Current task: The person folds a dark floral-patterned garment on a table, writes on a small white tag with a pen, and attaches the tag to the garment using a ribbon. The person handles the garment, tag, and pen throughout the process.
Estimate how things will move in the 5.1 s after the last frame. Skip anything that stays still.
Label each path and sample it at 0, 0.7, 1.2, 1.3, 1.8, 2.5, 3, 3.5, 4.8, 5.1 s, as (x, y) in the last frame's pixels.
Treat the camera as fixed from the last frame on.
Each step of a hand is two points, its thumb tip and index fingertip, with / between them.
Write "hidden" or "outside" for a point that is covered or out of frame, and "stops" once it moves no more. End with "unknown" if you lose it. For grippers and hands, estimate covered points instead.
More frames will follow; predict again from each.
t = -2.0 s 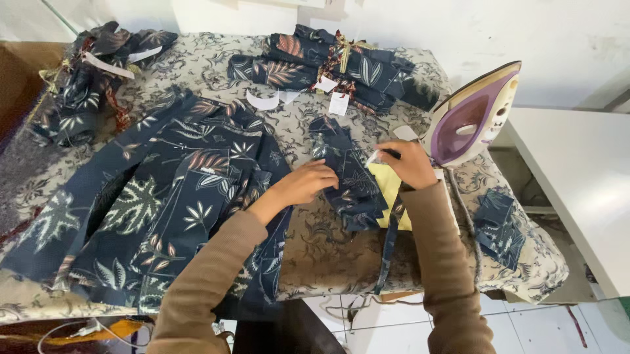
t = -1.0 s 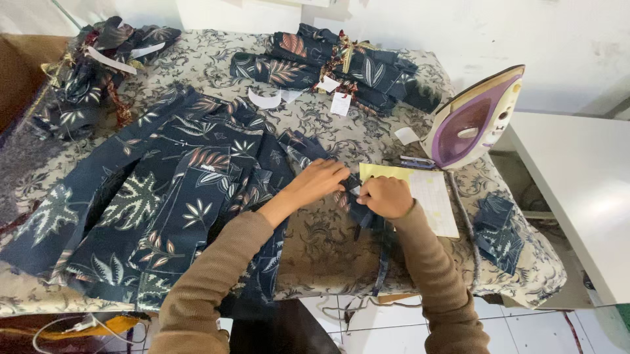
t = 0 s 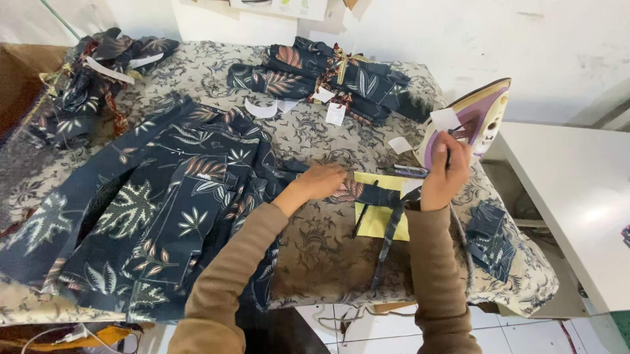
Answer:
small rolled dark floral fabric bundle: (341, 189) (340, 187) (321, 206) (317, 204) (332, 212) (338, 216) (327, 210) (324, 204) (317, 191) (324, 210)
narrow dark fabric ribbon: (388, 239) (388, 239) (338, 204) (334, 207) (334, 205) (332, 189) (325, 183) (317, 180) (291, 175) (303, 180)
small white paper tag: (445, 119) hidden hidden hidden (389, 147) (338, 186) (349, 153) (332, 182) (351, 166) hidden
left hand: (341, 181)/(346, 169) (349, 171)/(338, 186) (330, 178)/(324, 172) (330, 184)/(331, 177) (342, 202)/(352, 192) (332, 195)/(349, 180) (336, 186)/(337, 176) (330, 178)/(335, 168) (303, 154)/(301, 152) (328, 165)/(330, 151)
right hand: (442, 146)/(440, 139) (352, 175)/(345, 177) (335, 202)/(333, 188) (341, 210)/(337, 192) (400, 138)/(398, 136) (342, 175)/(343, 158) (355, 159)/(357, 157) (338, 182)/(338, 177) (330, 171)/(326, 177) (327, 180)/(325, 181)

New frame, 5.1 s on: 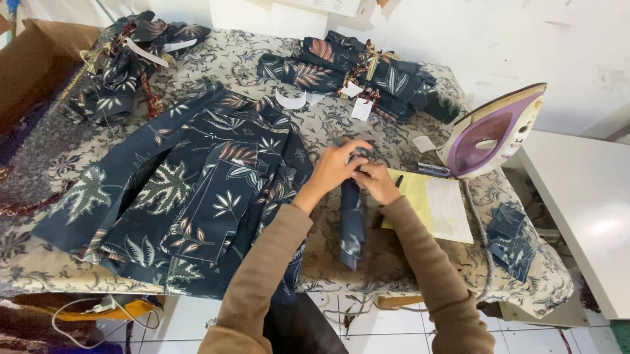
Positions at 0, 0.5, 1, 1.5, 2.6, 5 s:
small rolled dark floral fabric bundle: (351, 204) (374, 200) (366, 193) (343, 191) (352, 123) (352, 123)
narrow dark fabric ribbon: (354, 169) (371, 171) (362, 168) (347, 161) hidden hidden
left hand: (362, 159)/(365, 146) (371, 178)/(372, 160) (360, 164)/(363, 167) (345, 150)/(337, 147) (340, 164)/(335, 148) outside
right hand: (355, 174)/(352, 175) (378, 156)/(380, 163) (364, 171)/(367, 165) (348, 172)/(352, 170) (431, 168)/(427, 162) (406, 132)/(413, 129)

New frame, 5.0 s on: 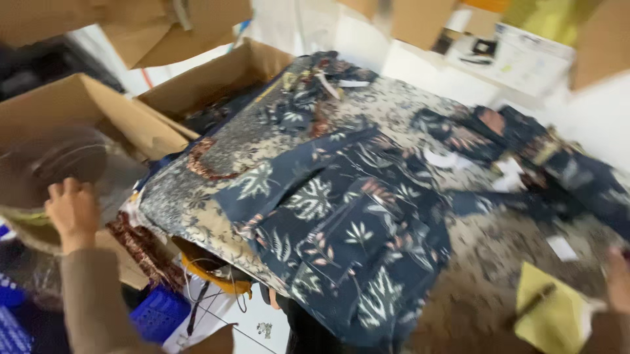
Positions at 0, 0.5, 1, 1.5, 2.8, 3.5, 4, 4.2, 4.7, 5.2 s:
metal thread snips: hidden (554, 279) (497, 261) (419, 237) hidden hidden (435, 213) (450, 191) (435, 213) (419, 237)
clear plastic tub: (61, 182) (171, 130) (357, 211) (303, 192) (300, 178) (297, 174) (313, 180) (339, 176) (169, 121) (44, 176)
rectangular white paper tag: hidden hidden hidden hidden hidden hidden hidden (333, 181) (194, 198) (131, 197)
left hand: (86, 199)/(87, 194) (191, 201)/(192, 199) (352, 291)/(361, 285) (290, 168)/(293, 164) (276, 131)/(295, 117) (298, 159)/(306, 136) (325, 153)/(318, 144) (319, 198)/(318, 179) (163, 201)/(155, 202) (118, 212)/(108, 210)
right hand: (602, 250)/(613, 250) (528, 261)/(531, 254) (456, 273)/(498, 229) (389, 210)/(403, 168) (387, 214)/(400, 173) (389, 211)/(399, 170) (393, 196)/(403, 158) (408, 178)/(421, 145) (351, 191)/(345, 170) (382, 184)/(369, 180)

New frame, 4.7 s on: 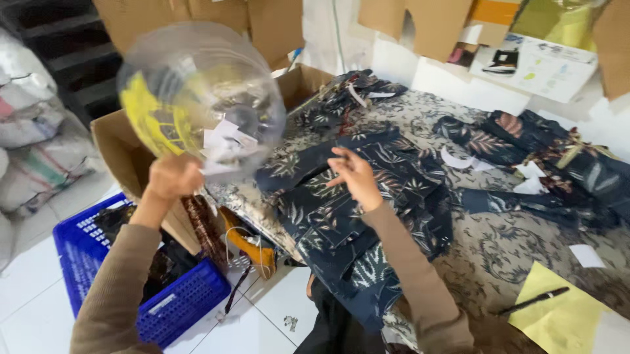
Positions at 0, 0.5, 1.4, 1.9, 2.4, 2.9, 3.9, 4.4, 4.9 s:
metal thread snips: (377, 158) (367, 174) (391, 155) (513, 224) (541, 243) (526, 240) (495, 234) (490, 239) (499, 238)
clear plastic tub: (202, 103) (127, 150) (175, 155) hidden hidden hidden hidden hidden hidden
rectangular white paper tag: (219, 167) (181, 176) (251, 135) (480, 222) (492, 225) (486, 225) (462, 202) (472, 210) (486, 208)
bunch of white paper slips: hidden hidden hidden hidden (517, 240) (544, 231) (552, 230) stops
left hand: (196, 165)/(192, 168) (170, 185)/(163, 183) (251, 152)/(243, 145) (477, 223)/(484, 219) (476, 229)/(483, 235) (473, 233)/(478, 231) (468, 215)/(473, 204) (470, 214)/(470, 211) (469, 217)/(477, 203)
right hand: (333, 161)/(333, 148) (352, 149)/(345, 149) (367, 156)/(368, 146) (490, 226)/(494, 219) (523, 229)/(522, 222) (569, 228)/(560, 225) (483, 229)/(492, 228) (476, 234)/(481, 237) (484, 233)/(485, 240)

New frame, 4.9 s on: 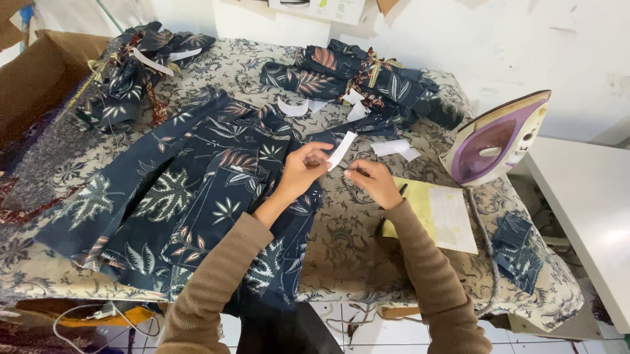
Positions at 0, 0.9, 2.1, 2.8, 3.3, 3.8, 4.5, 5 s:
metal thread snips: (358, 171) (357, 170) (356, 169) (401, 165) stops
rectangular white paper tag: (341, 150) (341, 147) (336, 147) (334, 230) (348, 213) (350, 227) (348, 217) (348, 217)
black pen: (394, 205) (394, 205) (394, 205) (394, 205) (376, 194) (404, 142) (379, 175) (362, 159)
left hand: (330, 165)/(331, 148) (332, 163)/(329, 148) (334, 163)/(330, 150) (345, 188)/(346, 186) (337, 220)/(340, 214) (348, 227)/(342, 225) (353, 186)/(351, 186) (358, 189)/(352, 193)
right hand: (347, 173)/(349, 178) (346, 171)/(347, 176) (348, 170)/(347, 176) (416, 214)/(408, 203) (393, 196)/(393, 189) (397, 166)/(397, 159) (353, 191)/(363, 190) (374, 167)/(375, 162)

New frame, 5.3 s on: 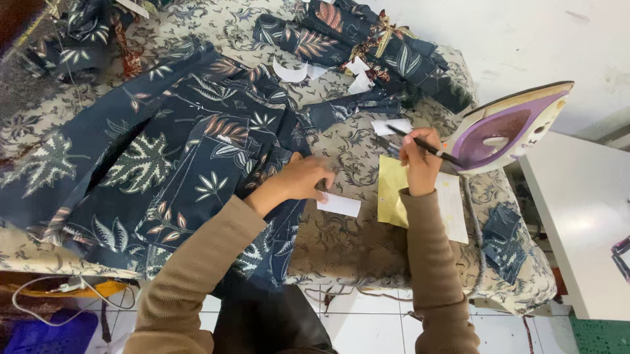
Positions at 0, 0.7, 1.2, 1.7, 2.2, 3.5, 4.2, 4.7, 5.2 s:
black pen: (425, 146) (409, 156) (390, 192) (380, 193) (377, 196) (379, 167) (357, 172) stops
left hand: (329, 202)/(325, 190) (318, 195)/(323, 174) (344, 207)/(347, 190) (349, 207)/(350, 197) (352, 210)/(356, 199) (317, 197)/(311, 186) (317, 204)/(311, 187) stops
right hand: (404, 138)/(408, 140) (379, 163)/(384, 161) (371, 175)/(365, 169) (352, 191)/(364, 183) (350, 197)/(364, 190) (350, 190)/(353, 184) (330, 202)/(336, 200) stops

